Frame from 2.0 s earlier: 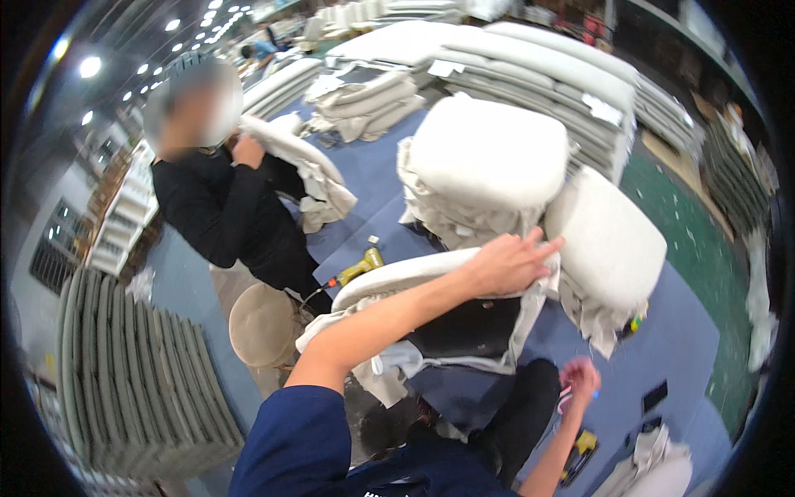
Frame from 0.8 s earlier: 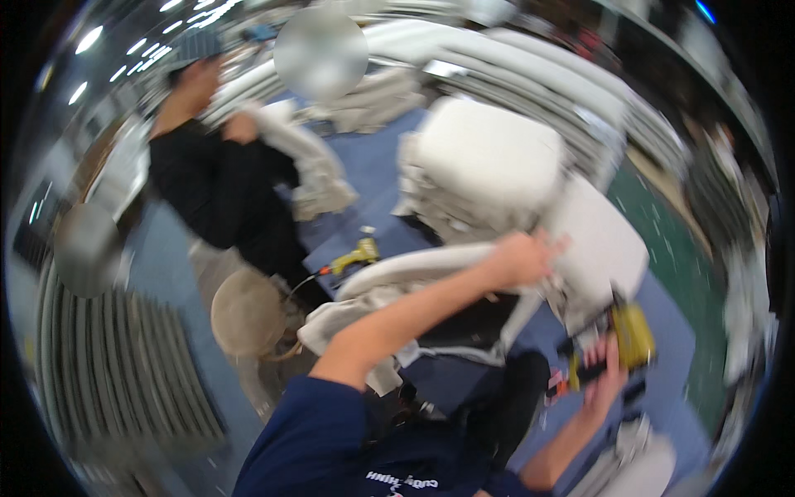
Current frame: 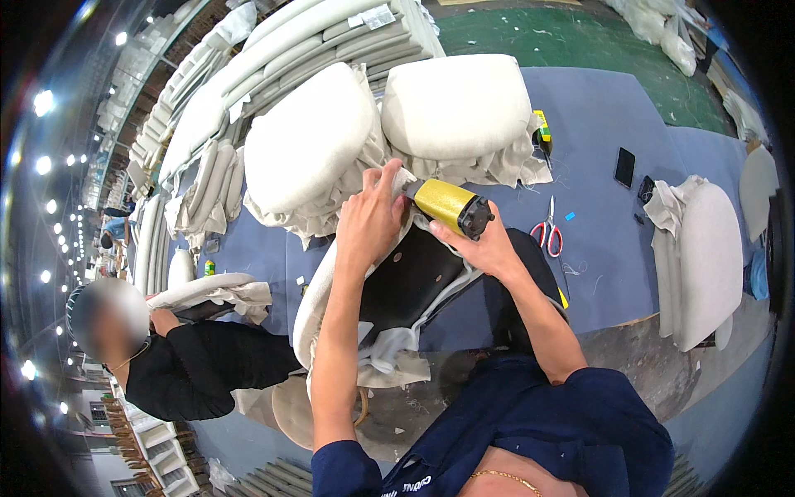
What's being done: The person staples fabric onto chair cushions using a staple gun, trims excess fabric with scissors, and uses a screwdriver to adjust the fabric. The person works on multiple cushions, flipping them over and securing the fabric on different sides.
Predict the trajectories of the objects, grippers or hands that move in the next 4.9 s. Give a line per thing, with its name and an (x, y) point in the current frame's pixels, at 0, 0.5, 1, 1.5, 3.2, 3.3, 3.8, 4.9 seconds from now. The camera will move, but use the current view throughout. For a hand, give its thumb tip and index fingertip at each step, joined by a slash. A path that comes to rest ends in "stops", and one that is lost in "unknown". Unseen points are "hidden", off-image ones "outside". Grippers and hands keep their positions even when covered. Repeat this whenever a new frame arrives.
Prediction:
beige fabric seat cushion with black base: (391, 283) (390, 278) (384, 280) (382, 277) (368, 289) (366, 288) (369, 292) (356, 314)
yellow pneumatic staple gun: (450, 211) (447, 216) (461, 234) (447, 227) (414, 255) (416, 257) (433, 273) (428, 290)
left hand: (399, 199)/(393, 162) (396, 205)/(392, 157) (385, 180)/(396, 179) (394, 215)/(385, 178) (366, 241)/(365, 187) (360, 252)/(365, 190) (360, 214)/(372, 209) (363, 274)/(359, 228)
right hand: (432, 226)/(438, 215) (430, 236)/(443, 218) (440, 247)/(450, 237) (427, 244)/(438, 230) (402, 272)/(418, 250) (402, 279)/(420, 258) (417, 282)/(426, 269) (408, 300)/(414, 288)

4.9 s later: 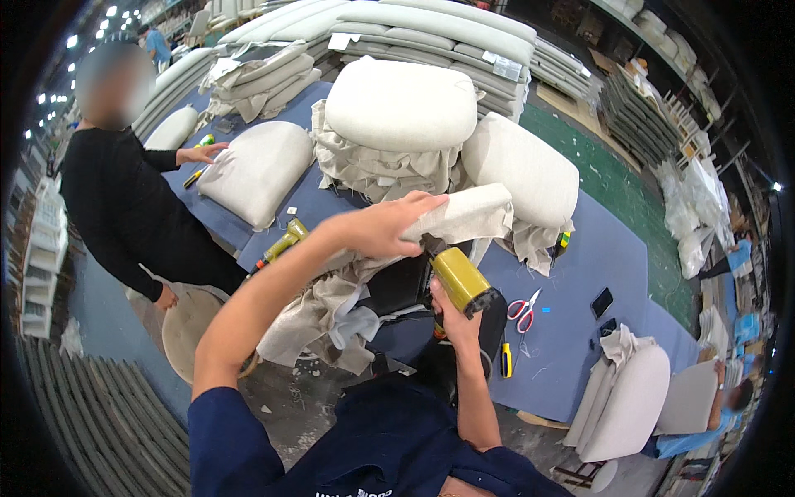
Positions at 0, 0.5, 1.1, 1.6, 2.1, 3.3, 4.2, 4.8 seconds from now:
beige fabric seat cushion with black base: (385, 265) (388, 260) (406, 261) (448, 291) (488, 306) (412, 278) (407, 299) (410, 306)
yellow pneumatic staple gun: (460, 283) (452, 279) (424, 301) (543, 347) (541, 360) stops
left hand: (418, 235)/(450, 197) (409, 233)/(420, 198) (383, 256)/(426, 202) (372, 335)/(379, 283) (479, 338)/(507, 275) (436, 152)/(438, 162) (450, 244)/(444, 217) (459, 256)/(453, 220)
right hand: (432, 283)/(436, 277) (425, 283)/(434, 277) (406, 304)/(418, 290) (533, 353)/(544, 342) (498, 355)/(498, 354) (426, 321)/(432, 275) (500, 281)/(488, 279) (497, 280)/(486, 277)

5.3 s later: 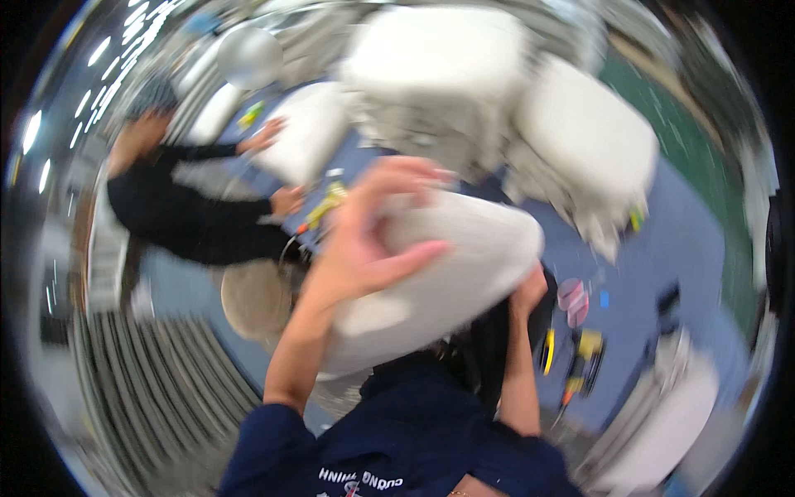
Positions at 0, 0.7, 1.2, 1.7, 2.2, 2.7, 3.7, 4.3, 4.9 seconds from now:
beige fabric seat cushion with black base: (429, 286) (507, 251) (383, 297) (385, 280) (379, 297) (379, 298) (398, 294) (362, 284) (426, 276)
long thin metal needle tool: hidden hidden hidden (551, 269) (462, 286) (434, 309) (477, 290) hidden hidden
left hand: (445, 242)/(426, 198) (473, 185)/(453, 139) (418, 246)/(399, 201) (365, 256)/(338, 194) (375, 272)/(345, 203) (383, 294)/(357, 208) (414, 280)/(392, 188) (353, 284)/(318, 243) (378, 312)/(340, 261)
right hand: (528, 260)/(525, 253) (571, 325)/(579, 324) (573, 345)/(579, 346) (539, 255)/(540, 263) (438, 266)/(447, 259) (416, 293)/(408, 277) (462, 261)/(459, 249) (581, 314)/(583, 307) (543, 233)/(533, 224)

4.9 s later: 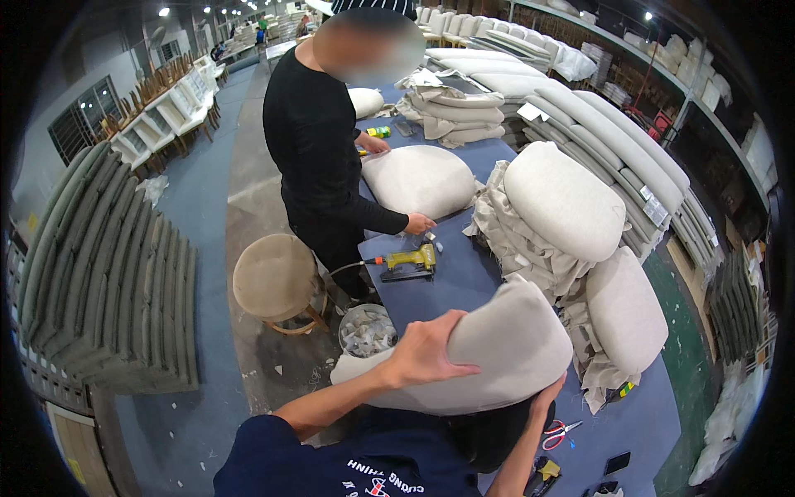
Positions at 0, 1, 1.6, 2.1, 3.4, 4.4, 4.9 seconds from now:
beige fabric seat cushion with black base: (478, 360) (485, 345) (464, 379) (469, 382) (504, 393) (494, 389) (490, 385)
red and white handled scissors: (559, 434) (559, 434) (559, 434) (559, 434) (514, 479) outside outside
left hand: (478, 367)/(468, 316) (405, 324)/(401, 306) (367, 335)/(381, 341) (353, 323)/(362, 328) (483, 459)/(504, 458) (486, 457)/(505, 458) (491, 459)/(500, 458)
right hand: (561, 370)/(554, 361) (592, 381)/(580, 371) (550, 434)/(540, 425) (526, 430)/(525, 418) (498, 487)/(509, 476) outside (520, 494)/outside

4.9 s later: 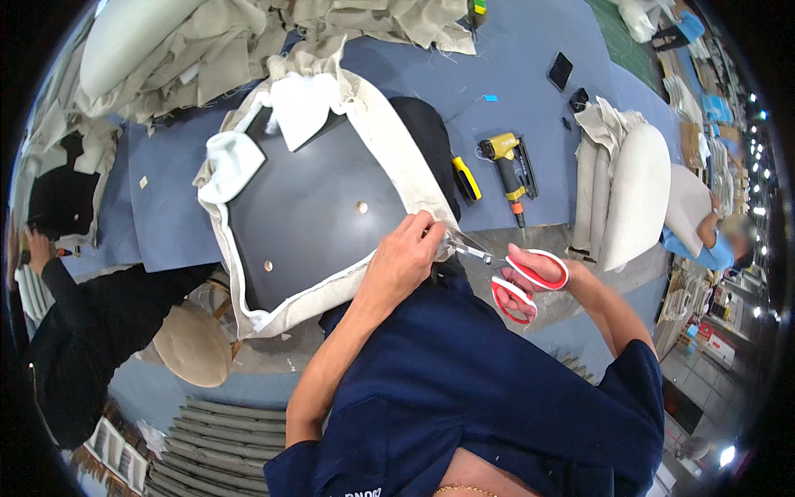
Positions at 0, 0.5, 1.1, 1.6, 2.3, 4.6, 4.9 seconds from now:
beige fabric seat cushion with black base: (320, 199) (318, 200) (323, 199) (317, 196) (288, 214) (356, 183) (353, 185)
red and white handled scissors: (509, 273) (506, 275) (496, 271) (501, 273) (485, 230) (479, 122) (479, 122)
left hand: (432, 248)/(439, 237) (432, 247)/(441, 232) (436, 245)/(443, 234) (430, 231)/(425, 226) (446, 228)/(440, 222) (440, 243)/(447, 227) (446, 244)/(448, 235)
right hand: (511, 243)/(508, 306) (513, 241)/(503, 309) (498, 237)/(493, 302) (499, 246)/(505, 298) (465, 212)/(502, 241) unknown

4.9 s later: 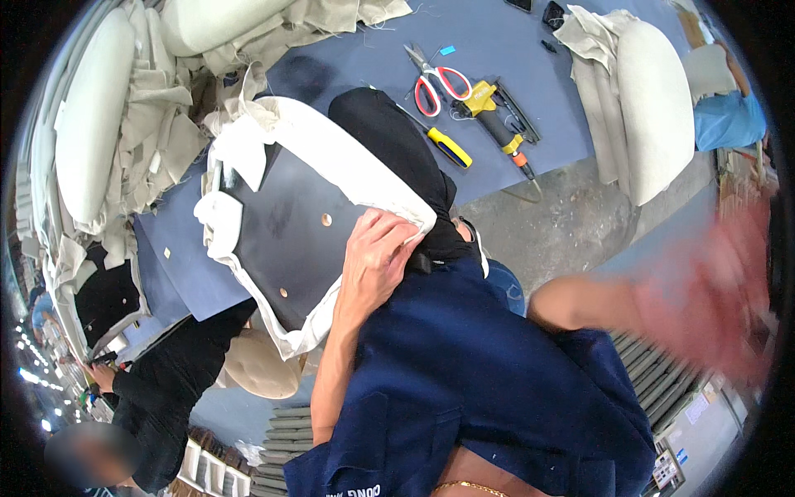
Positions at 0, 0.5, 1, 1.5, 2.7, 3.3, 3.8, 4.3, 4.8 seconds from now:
beige fabric seat cushion with black base: (302, 221) (309, 206) (308, 200) (312, 199) (310, 190) (294, 207) stops
left hand: (417, 240)/(414, 232) (408, 211)/(410, 198) (406, 205)/(408, 197) (403, 183)/(400, 180) (396, 177)/(393, 179) (401, 172)/(396, 171) (402, 166)/(396, 169) (399, 177)/(396, 168) (405, 167)/(396, 169)
right hand: (761, 310)/(766, 222) (418, 213)/(411, 170) (414, 210)/(410, 175) (412, 195)/(409, 170) (408, 189)/(406, 166) (412, 179)/(408, 165) (411, 178)/(408, 165) (406, 175)/(404, 166) (409, 171)/(405, 162)

